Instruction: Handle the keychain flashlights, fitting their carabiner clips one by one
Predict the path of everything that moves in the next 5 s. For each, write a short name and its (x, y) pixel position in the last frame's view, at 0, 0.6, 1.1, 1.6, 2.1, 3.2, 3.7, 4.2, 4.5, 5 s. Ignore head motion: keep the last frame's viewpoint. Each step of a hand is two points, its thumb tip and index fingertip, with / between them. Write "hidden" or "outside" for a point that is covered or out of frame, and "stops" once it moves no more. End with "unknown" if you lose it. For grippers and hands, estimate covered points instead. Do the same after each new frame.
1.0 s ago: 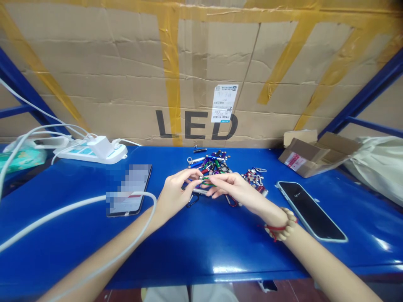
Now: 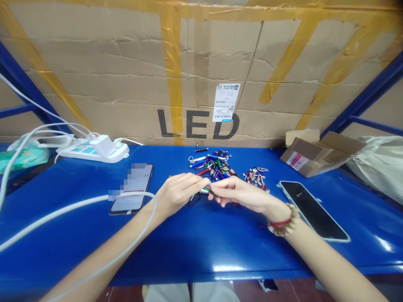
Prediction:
green carabiner clip: (207, 188) (209, 188) hidden hidden hidden (211, 176) (212, 176) (207, 177) (205, 178) (207, 175)
left hand: (199, 186)/(209, 183) (200, 188)/(210, 185) (201, 189)/(210, 185) (200, 186)/(210, 184) (206, 189)/(210, 187) (204, 186)/(209, 183) (208, 178)/(205, 172) (207, 180)/(204, 174) (207, 181)/(203, 173) (208, 181)/(204, 170)
right hand: (210, 190)/(207, 198) (211, 188)/(208, 196) (208, 187)/(201, 190) (207, 184)/(199, 185) (207, 184)/(199, 187) (209, 181)/(205, 177) (209, 181)/(205, 171) (210, 184)/(205, 175) (209, 184)/(201, 182) (210, 183)/(204, 170)

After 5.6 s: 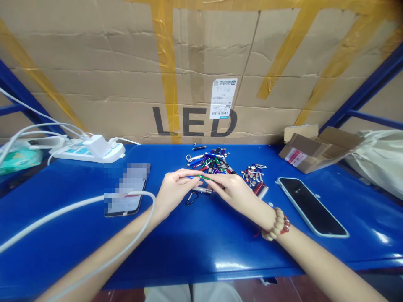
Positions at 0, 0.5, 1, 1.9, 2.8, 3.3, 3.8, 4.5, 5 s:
green carabiner clip: (204, 178) (203, 176) (202, 178) (203, 177) (205, 176) (215, 162) (225, 161) (237, 159) (237, 159)
left hand: (203, 179)/(202, 173) (203, 175)/(201, 173) (204, 182)/(203, 175) (203, 181)/(202, 179) (208, 182)/(207, 177) (211, 195)/(209, 186) (206, 177)/(204, 178) (198, 170)/(197, 171) (202, 192)/(204, 191)
right hand: (208, 182)/(199, 177) (206, 181)/(204, 177) (204, 188)/(199, 176) (207, 186)/(201, 176) (208, 181)/(200, 176) (219, 168)/(215, 161) (227, 162)/(226, 154) (210, 179)/(209, 177) (215, 182)/(212, 183)

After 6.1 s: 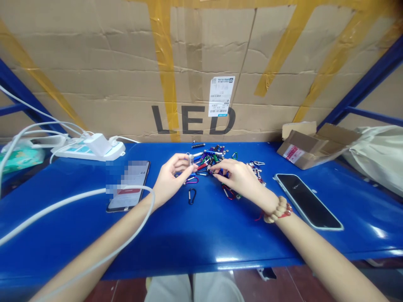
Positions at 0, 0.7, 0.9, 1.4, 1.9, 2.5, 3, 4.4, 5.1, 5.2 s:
silver keychain flashlight: (188, 164) (172, 155) (173, 157) (182, 162) (184, 164) (186, 164) (186, 166) (197, 176) stops
small flashlight end cap: hidden hidden hidden hidden hidden hidden hidden (213, 167) (203, 175) (203, 175)
left hand: (195, 166)/(192, 160) (183, 156)/(174, 148) (186, 158)/(177, 152) (192, 163)/(183, 159) (195, 165)/(186, 161) (197, 167)/(188, 162) (196, 166)/(188, 163) (205, 179)/(202, 174) stops
right hand: (216, 173)/(210, 170) (216, 172)/(211, 168) (234, 156)/(228, 155) (240, 167)/(237, 169) (252, 171)/(250, 170) (250, 169)/(245, 170) (253, 175)/(248, 173) (218, 166)/(214, 166) (208, 179)/(202, 178) (208, 180)/(202, 180)

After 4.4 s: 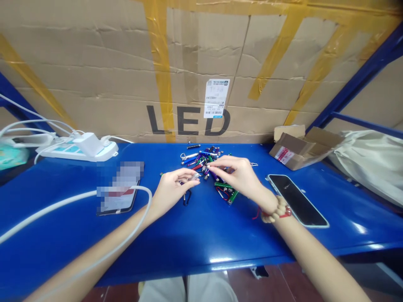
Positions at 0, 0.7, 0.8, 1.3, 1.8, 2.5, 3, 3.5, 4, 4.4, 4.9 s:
silver keychain flashlight: (192, 177) (190, 180) (191, 179) (191, 175) (192, 176) (195, 180) (195, 183) (196, 183) (195, 180) (192, 180) (194, 187)
small flashlight end cap: (208, 168) (198, 176) (198, 176) (216, 185) (230, 188) (204, 177) (204, 180) (201, 182) (201, 178) (202, 177) (204, 186)
left hand: (200, 180)/(197, 175) (201, 182)/(200, 177) (200, 182)/(199, 177) (199, 177)/(197, 174) (199, 177)/(197, 174) (202, 182)/(205, 183) (200, 184)/(205, 184) (194, 185)/(201, 182) (196, 182)/(203, 175) (198, 180)/(205, 181) (203, 188)/(199, 190)
right hand: (213, 168)/(209, 167) (203, 181)/(197, 179) (203, 182)/(197, 181) (218, 184)/(221, 183) (233, 191)/(231, 189) (209, 177)/(205, 175) (205, 181)/(204, 180) (197, 181)/(204, 187) (200, 180)/(202, 185) (204, 179)/(203, 175) (205, 188)/(205, 188)

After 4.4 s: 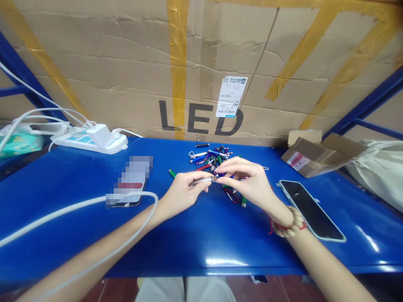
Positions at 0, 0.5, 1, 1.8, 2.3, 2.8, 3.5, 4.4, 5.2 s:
silver keychain flashlight: (203, 180) (205, 187) (211, 190) (203, 183) (205, 185) (202, 177) (200, 169) (205, 178) (208, 185)
small flashlight end cap: (214, 178) (216, 187) (215, 191) (215, 181) (213, 186) (226, 168) hidden hidden hidden
small flashlight end cap: hidden hidden hidden hidden hidden hidden hidden (237, 159) (218, 183)
left hand: (210, 181)/(216, 181) (214, 189)/(210, 191) (209, 190)/(208, 198) (212, 185)/(211, 184) (207, 187)/(210, 187) (209, 178)/(211, 171) (207, 170)/(208, 168) (211, 179)/(213, 180) (213, 187)/(218, 184)
right hand: (216, 180)/(215, 176) (217, 190)/(217, 190) (214, 192)/(219, 199) (217, 181)/(217, 183) (210, 189)/(214, 193) (227, 168)/(227, 174) (256, 166)/(257, 164) (236, 161)/(238, 162) (218, 183)/(215, 173)

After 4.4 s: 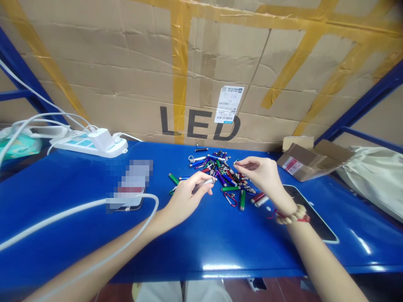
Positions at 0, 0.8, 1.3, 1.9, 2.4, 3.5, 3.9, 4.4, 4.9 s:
silver keychain flashlight: (206, 182) (208, 189) (210, 192) (206, 186) (205, 191) (208, 185) (204, 186) (204, 193) (206, 196)
small flashlight end cap: (236, 164) (218, 186) (216, 191) (216, 186) (216, 189) (217, 183) (214, 185) (214, 192) (216, 192)
left hand: (212, 182)/(213, 183) (213, 191)/(218, 188) (210, 194)/(212, 197) (210, 188)/(214, 184) (212, 192)/(210, 192) (210, 189)/(215, 185) (211, 187)/(213, 185) (214, 194)/(214, 198) (217, 199)/(213, 195)
right hand: (235, 165)/(237, 166) (218, 186)/(215, 177) (216, 190)/(218, 197) (213, 187)/(216, 196) (220, 190)/(217, 192) (216, 184)/(219, 203) (219, 187)/(215, 185) (217, 193)/(219, 199) (218, 193)/(220, 202)

